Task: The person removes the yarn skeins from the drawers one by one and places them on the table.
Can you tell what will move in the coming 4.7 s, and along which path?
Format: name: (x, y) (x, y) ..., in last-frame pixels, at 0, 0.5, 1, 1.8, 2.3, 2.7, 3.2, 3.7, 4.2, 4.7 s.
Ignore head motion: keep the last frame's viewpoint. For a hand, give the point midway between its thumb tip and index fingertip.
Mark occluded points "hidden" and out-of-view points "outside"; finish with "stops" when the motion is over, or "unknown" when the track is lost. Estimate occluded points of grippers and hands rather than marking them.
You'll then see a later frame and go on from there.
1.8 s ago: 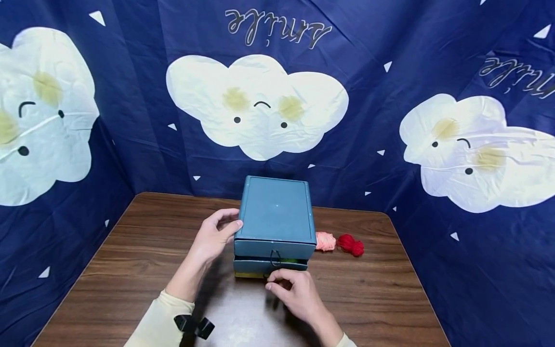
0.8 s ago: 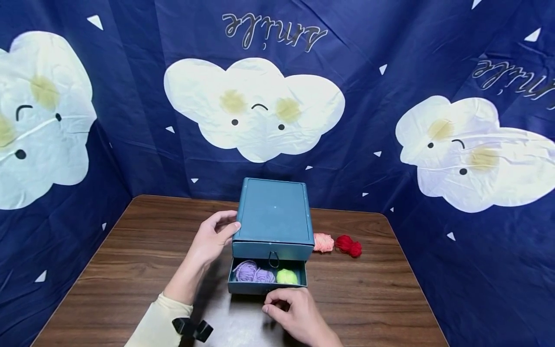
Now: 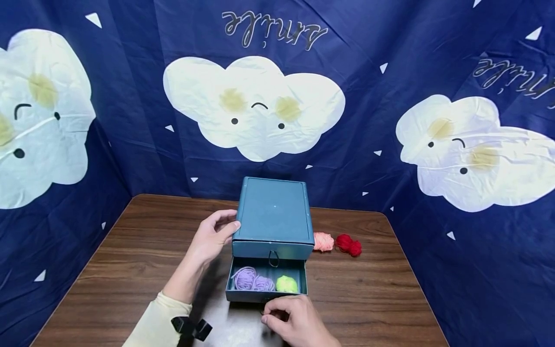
right hand: (255, 321) (255, 332) (254, 335) (266, 319) (277, 292) (273, 289) (268, 291) (266, 293) (267, 294) (268, 285)

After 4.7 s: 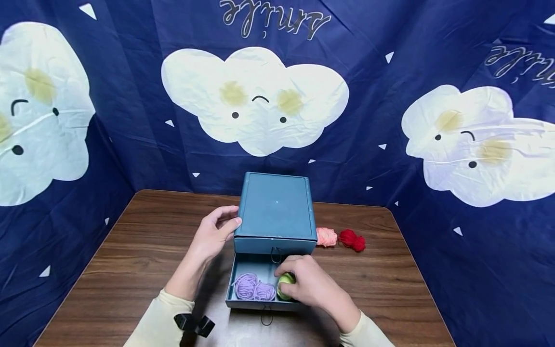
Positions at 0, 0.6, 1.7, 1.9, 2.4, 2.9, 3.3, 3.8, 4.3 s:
lime green yarn skein: (286, 286) (293, 277) (323, 263) (324, 263) (324, 259) (323, 258) (322, 256) (318, 252) (318, 253)
right hand: (270, 282) (282, 273) (315, 258) (316, 257) (316, 254) stops

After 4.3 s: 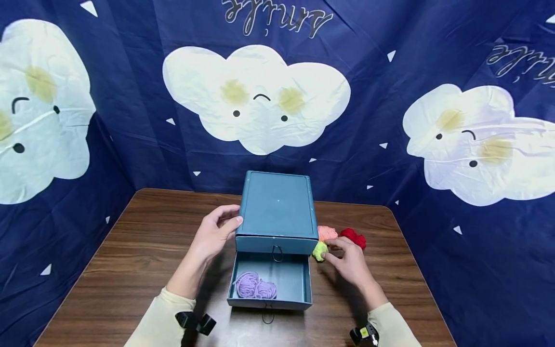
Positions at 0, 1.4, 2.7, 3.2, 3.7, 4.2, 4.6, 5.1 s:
right hand: (317, 250) (306, 260) (268, 282) (259, 285) (254, 289) (254, 290) (258, 286) (265, 279)

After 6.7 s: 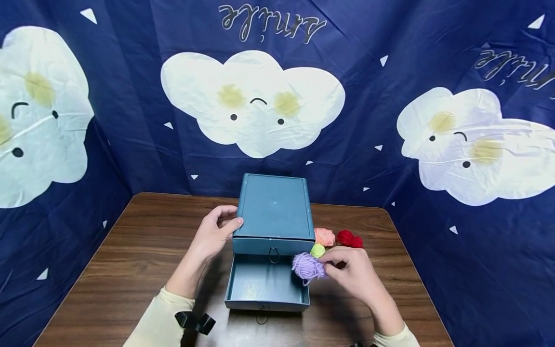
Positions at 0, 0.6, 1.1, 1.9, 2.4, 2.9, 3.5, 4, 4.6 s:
lavender yarn skein: (310, 267) (328, 262) (339, 257) (342, 256) stops
right hand: (315, 265) (335, 263) (343, 260) (346, 258) (346, 258) (347, 254) (345, 254) (338, 259) (324, 266)

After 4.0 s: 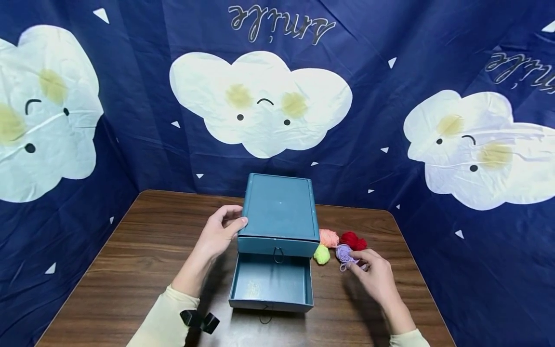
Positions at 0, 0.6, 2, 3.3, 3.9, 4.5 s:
right hand: (343, 261) (329, 268) (293, 300) (271, 322) (265, 327) (261, 327)

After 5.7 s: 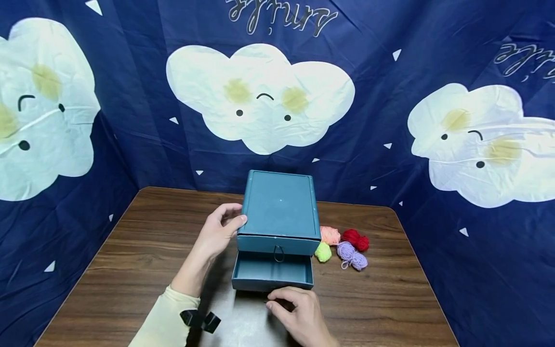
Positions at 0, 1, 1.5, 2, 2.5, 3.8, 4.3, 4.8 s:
teal plastic drawer with loop handle: (273, 273) (275, 261) stops
right hand: (259, 304) (264, 277) (265, 272) (266, 272) (269, 273) (268, 278) (263, 281) (263, 282)

